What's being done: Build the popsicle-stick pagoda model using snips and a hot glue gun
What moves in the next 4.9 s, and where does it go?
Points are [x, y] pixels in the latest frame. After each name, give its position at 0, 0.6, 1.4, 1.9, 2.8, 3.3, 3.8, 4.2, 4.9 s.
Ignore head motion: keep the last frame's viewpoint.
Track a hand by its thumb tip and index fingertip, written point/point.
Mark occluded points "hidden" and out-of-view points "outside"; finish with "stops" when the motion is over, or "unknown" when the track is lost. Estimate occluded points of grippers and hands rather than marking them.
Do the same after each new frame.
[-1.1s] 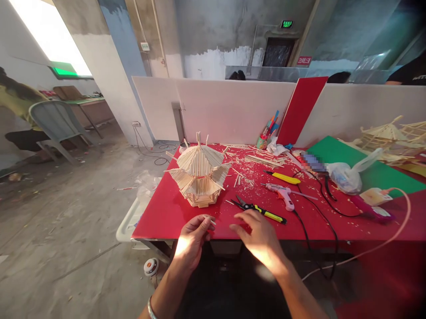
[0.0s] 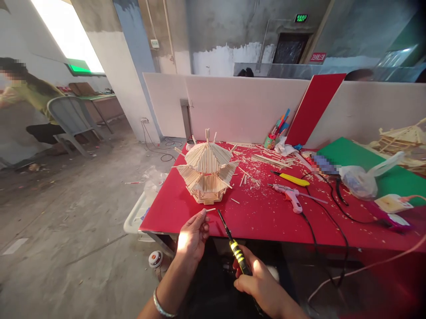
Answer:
short wooden stick: [210, 210] [210, 210] [211, 210] [207, 206] [209, 204] [210, 204] [209, 204] [209, 207] [220, 212]
black and yellow snips: [234, 246] [224, 241] [223, 243] [218, 235] [218, 235] [217, 235] [216, 235] [219, 240] [235, 242]
left hand: [209, 209]/[205, 215] [210, 209]/[207, 214] [209, 208]/[206, 212] [202, 210]/[204, 212] [202, 207]/[205, 207] [202, 206]/[205, 207] [202, 206]/[205, 207] [207, 212]/[210, 206] [221, 212]/[222, 215]
right hand: [241, 286]/[232, 263] [222, 272]/[221, 258] [221, 271]/[220, 256] [216, 254]/[218, 247] [213, 251]/[219, 247] [213, 252]/[218, 247] [214, 252]/[217, 245] [217, 264]/[219, 249] [240, 273]/[230, 241]

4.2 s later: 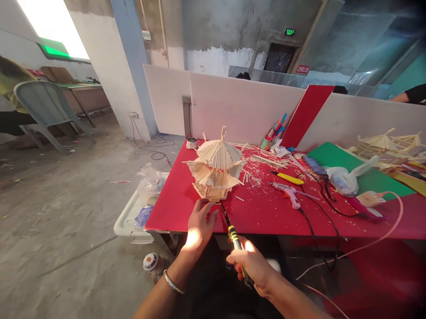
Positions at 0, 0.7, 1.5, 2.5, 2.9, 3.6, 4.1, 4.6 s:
short wooden stick: [216, 204] [230, 208] [254, 213] [265, 231] [262, 233] [261, 231] [259, 233] [263, 234]
black and yellow snips: [233, 235] [246, 236] hidden [267, 247] [265, 248] [267, 253] [263, 252] [264, 249]
left hand: [214, 209]/[216, 203] [232, 208]/[232, 212] [258, 212]/[250, 227] [273, 240]/[261, 252] [268, 244]/[254, 253] [269, 229]/[258, 243] [266, 233]/[260, 245] [268, 235]/[258, 252]
right hand: [230, 259]/[229, 246] [253, 266]/[240, 236] unknown

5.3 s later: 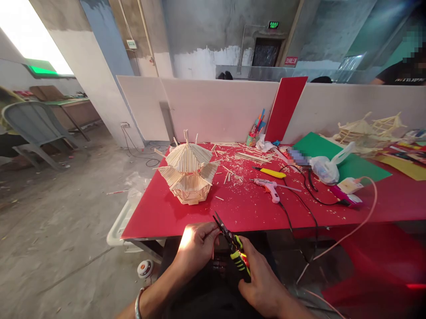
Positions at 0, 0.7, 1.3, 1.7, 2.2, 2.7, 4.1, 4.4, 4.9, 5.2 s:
short wooden stick: [219, 229] [216, 229] [216, 228] [214, 227] [216, 225] [216, 226] [193, 205] stops
black and yellow snips: [235, 248] [233, 247] [235, 254] [243, 249] [240, 242] [238, 245] [248, 207] stops
left hand: [220, 229]/[216, 248] [217, 227]/[212, 242] [220, 227]/[211, 243] [218, 227]/[214, 240] [219, 225]/[215, 236] [219, 224]/[216, 237] [188, 207]/[192, 207] stops
right hand: [247, 286]/[229, 241] [244, 286]/[224, 240] [251, 301]/[224, 257] [255, 295]/[230, 252] [257, 273]/[236, 230] [251, 266]/[232, 246] [197, 207]/[196, 208] [197, 206]/[197, 207] stops

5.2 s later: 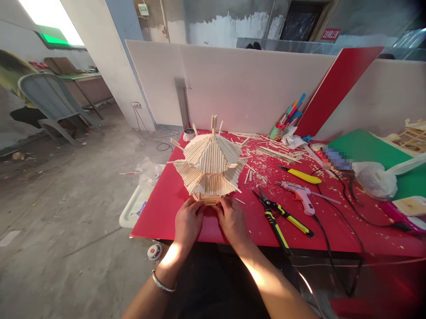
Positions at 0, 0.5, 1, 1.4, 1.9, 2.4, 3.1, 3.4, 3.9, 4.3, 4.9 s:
short wooden stick: [210, 204] [210, 204] [210, 204] [210, 204] [210, 204] [210, 204] [210, 205] [209, 205] [222, 218] [242, 236] [243, 221]
left hand: [203, 205]/[206, 205] [203, 205]/[206, 205] [203, 205]/[206, 205] [202, 204]/[207, 205] [202, 206]/[207, 207] [201, 206]/[207, 206] [202, 207]/[207, 207] [204, 207]/[206, 209] [227, 222]/[223, 223] [246, 240]/[240, 251] [251, 225]/[241, 229]
right hand: [216, 206]/[216, 205] [217, 206]/[216, 206] [218, 206]/[216, 206] [218, 205]/[216, 207] [218, 206]/[216, 207] [218, 206]/[217, 207] [217, 206]/[216, 207] [214, 206]/[215, 208] [228, 217]/[228, 223] [244, 230]/[246, 236] [271, 220]/[272, 210]

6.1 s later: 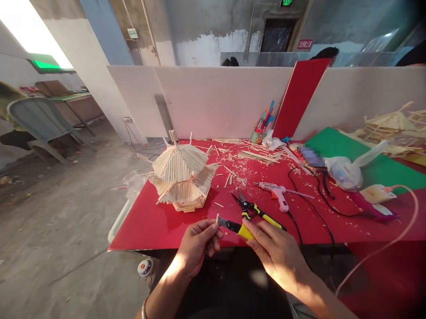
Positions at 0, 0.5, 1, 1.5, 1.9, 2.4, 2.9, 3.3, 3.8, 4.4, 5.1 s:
short wooden stick: [217, 220] [212, 242] [204, 241] [199, 246] [203, 250] [202, 249] [185, 257] [198, 248] [197, 250] [200, 252] [205, 245]
yellow utility knife: [242, 230] [237, 249] [232, 245] [242, 237] [229, 256] [230, 252] [374, 194] [228, 230] [218, 236] [224, 249] [228, 252]
left hand: [221, 224]/[221, 228] [217, 250]/[215, 267] [210, 251]/[208, 270] [206, 253]/[206, 267] [209, 260]/[208, 279] [206, 260]/[205, 276] [195, 270]/[193, 279] [203, 257]/[207, 269] [203, 257]/[203, 267] [203, 251]/[206, 256] [208, 248]/[208, 262]
right hand: [251, 240]/[242, 222] [247, 255]/[235, 240] [243, 248]/[232, 236] [256, 248]/[246, 228] [240, 265]/[229, 245] [242, 260]/[233, 244] [355, 208]/[350, 189] [210, 245]/[213, 234] [204, 250]/[207, 248] [228, 256]/[221, 242] [235, 260]/[228, 243]

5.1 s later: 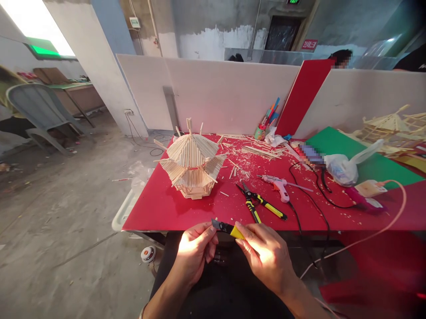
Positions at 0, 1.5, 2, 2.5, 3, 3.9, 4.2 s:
short wooden stick: [215, 224] [208, 227] [214, 229] [224, 240] [213, 222] [224, 208] [228, 203]
yellow utility knife: [235, 231] [258, 218] [230, 223] [236, 219] [238, 231] [267, 203] [287, 170]
left hand: [218, 226]/[217, 239] [213, 229]/[216, 230] [215, 228]/[220, 232] [225, 242]/[226, 253] [216, 227]/[218, 236] unknown
right hand: [241, 238]/[235, 224] [239, 231]/[238, 221] [216, 237]/[216, 233] [226, 235]/[227, 228] [243, 237]/[234, 220] [271, 208]/[268, 197] [289, 174]/[289, 170]

